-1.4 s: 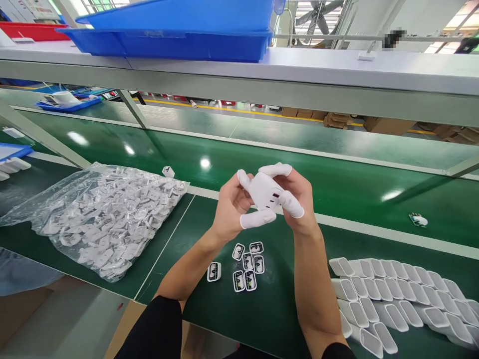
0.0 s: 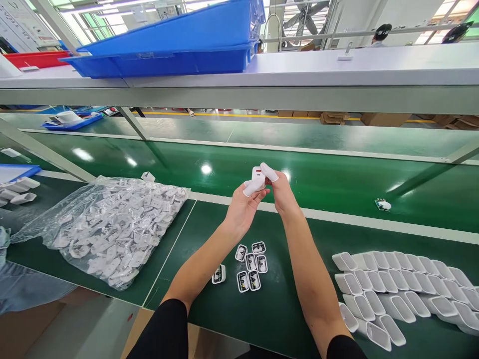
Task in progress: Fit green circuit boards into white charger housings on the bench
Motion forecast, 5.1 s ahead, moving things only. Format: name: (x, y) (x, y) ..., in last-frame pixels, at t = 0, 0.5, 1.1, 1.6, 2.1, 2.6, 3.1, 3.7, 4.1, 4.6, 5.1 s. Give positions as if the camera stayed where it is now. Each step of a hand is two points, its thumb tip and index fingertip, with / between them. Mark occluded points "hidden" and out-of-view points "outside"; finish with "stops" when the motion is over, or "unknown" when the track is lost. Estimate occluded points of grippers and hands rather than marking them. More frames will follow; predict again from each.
white charger housing: (257, 177) hidden (353, 300) (435, 312) (438, 335) (414, 321) (404, 315) (428, 321) hidden (397, 227) (319, 212)
left hand: (260, 179)/(258, 181) (254, 187)/(249, 181) (300, 278)/(299, 269) (322, 267)/(319, 262) (299, 262)/(301, 253) (326, 281)/(313, 272) (317, 270)/(304, 262) (294, 249)/(299, 242) (277, 192)/(282, 186) (264, 178)/(267, 173) (253, 175)/(248, 175)
right hand: (260, 164)/(259, 182) (265, 174)/(258, 178) outside (451, 358)/(448, 358) (434, 349)/outside (431, 347)/(434, 358) (428, 349)/(429, 358) (424, 345)/outside (423, 344)/(428, 353) stops

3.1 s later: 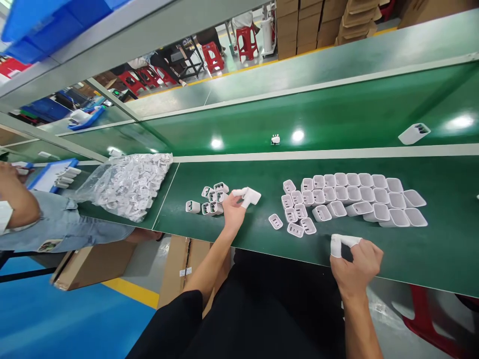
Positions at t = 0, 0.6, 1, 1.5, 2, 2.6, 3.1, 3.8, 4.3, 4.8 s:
white charger housing: (251, 196) (234, 188) (181, 139) (191, 123) (191, 134) (184, 141) stops
green circuit board: (275, 140) (275, 140) (275, 140) (275, 140) (275, 140) (210, 136) (313, 142) (348, 124) (357, 114) (356, 113)
left hand: (251, 194)/(246, 192) (237, 183)/(242, 177) (222, 139)/(226, 132) (217, 129)/(221, 124) (212, 130)/(211, 132) (237, 139)/(231, 136) (307, 151)/(297, 117) (285, 165)/(279, 155) (286, 175)/(288, 171) (294, 167)/(291, 166)
right hand: (338, 238)/(337, 243) (335, 237)/(339, 248) (335, 236)/(336, 241) (333, 236)/(335, 240) (333, 236)/(336, 239) (328, 234)/(331, 237) (325, 165)/(324, 139) (313, 133)/(319, 107) (334, 112)/(346, 77) (371, 105)/(362, 66)

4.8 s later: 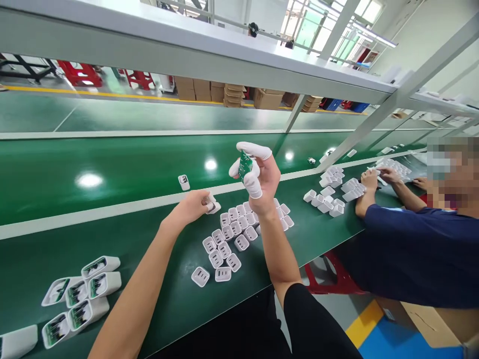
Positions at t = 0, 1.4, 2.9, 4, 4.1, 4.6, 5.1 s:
green circuit board: (245, 165) (242, 197) (217, 200) (199, 187) (199, 186) (201, 192) (194, 191)
white charger housing: (212, 205) (208, 199) (202, 202) (197, 194) (195, 195) stops
left hand: (211, 206)/(209, 206) (219, 209)/(215, 186) (216, 209)/(211, 192) (220, 212)/(203, 178) (219, 212)/(201, 178) (220, 210)/(202, 181) (220, 208)/(201, 182)
right hand: (247, 175)/(238, 145) (225, 223)/(224, 183) (210, 219)/(195, 187) (210, 204)/(192, 192) (210, 204)/(192, 197) (224, 205)/(197, 197) (217, 203)/(187, 195)

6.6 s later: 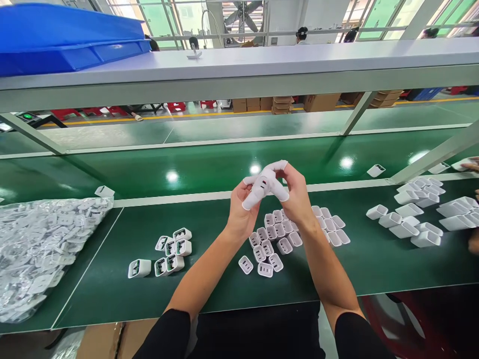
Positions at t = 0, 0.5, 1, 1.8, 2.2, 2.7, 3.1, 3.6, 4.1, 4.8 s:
white charger housing: (266, 182) (227, 178) (150, 179) stops
green circuit board: (254, 178) (254, 178) (254, 178) (250, 173) (259, 160) (267, 185) (304, 188) (294, 188) (272, 191) (271, 191)
white charger housing: (306, 175) (306, 175) (306, 175) hidden hidden hidden (256, 181) (264, 183) (261, 187) (262, 188)
left hand: (264, 191)/(262, 181) (234, 177)/(223, 175) (252, 182)/(245, 178) (257, 181)/(253, 174) (261, 179)/(262, 170) (266, 187)/(270, 159) (280, 186)/(258, 170) (286, 196)/(275, 172) (288, 204)/(274, 177) (289, 203)/(276, 178)
right hand: (264, 177)/(265, 174) (322, 160)/(295, 155) (331, 158)/(304, 152) (329, 160)/(302, 157) (272, 179)/(273, 164) (271, 195)/(265, 175) (313, 194)/(291, 165) (289, 213)/(301, 167) (269, 207)/(282, 177) (269, 206)/(278, 176)

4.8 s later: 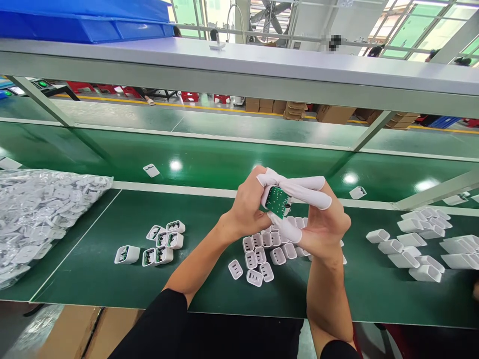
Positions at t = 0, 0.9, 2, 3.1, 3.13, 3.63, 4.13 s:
white charger housing: (268, 196) (265, 189) (291, 204) (295, 205) (295, 205) (287, 204) (250, 184)
left hand: (294, 216)/(284, 187) (284, 199)/(276, 167) (300, 216)/(280, 211) (302, 216)/(284, 206) (302, 217)/(285, 207) (282, 220)/(289, 202) (259, 187)/(253, 185)
right hand: (272, 216)/(288, 188) (268, 203)/(259, 180) (312, 201)/(295, 209) (307, 196)/(300, 209) (307, 196)/(301, 209) (281, 202)/(305, 206) (305, 185)/(311, 198)

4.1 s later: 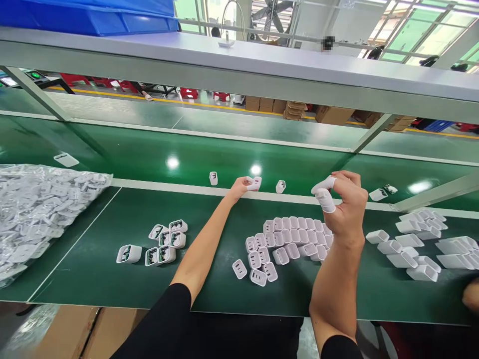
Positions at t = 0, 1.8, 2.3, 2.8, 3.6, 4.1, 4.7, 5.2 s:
white charger housing: (253, 183) (175, 170) stops
green circuit board: (391, 189) (391, 189) (391, 189) (391, 189) (330, 185) (316, 181) (337, 264) (261, 295)
white charger housing: (239, 269) (239, 269) (239, 269) (239, 269) (239, 269) (239, 269) (239, 269) (219, 286)

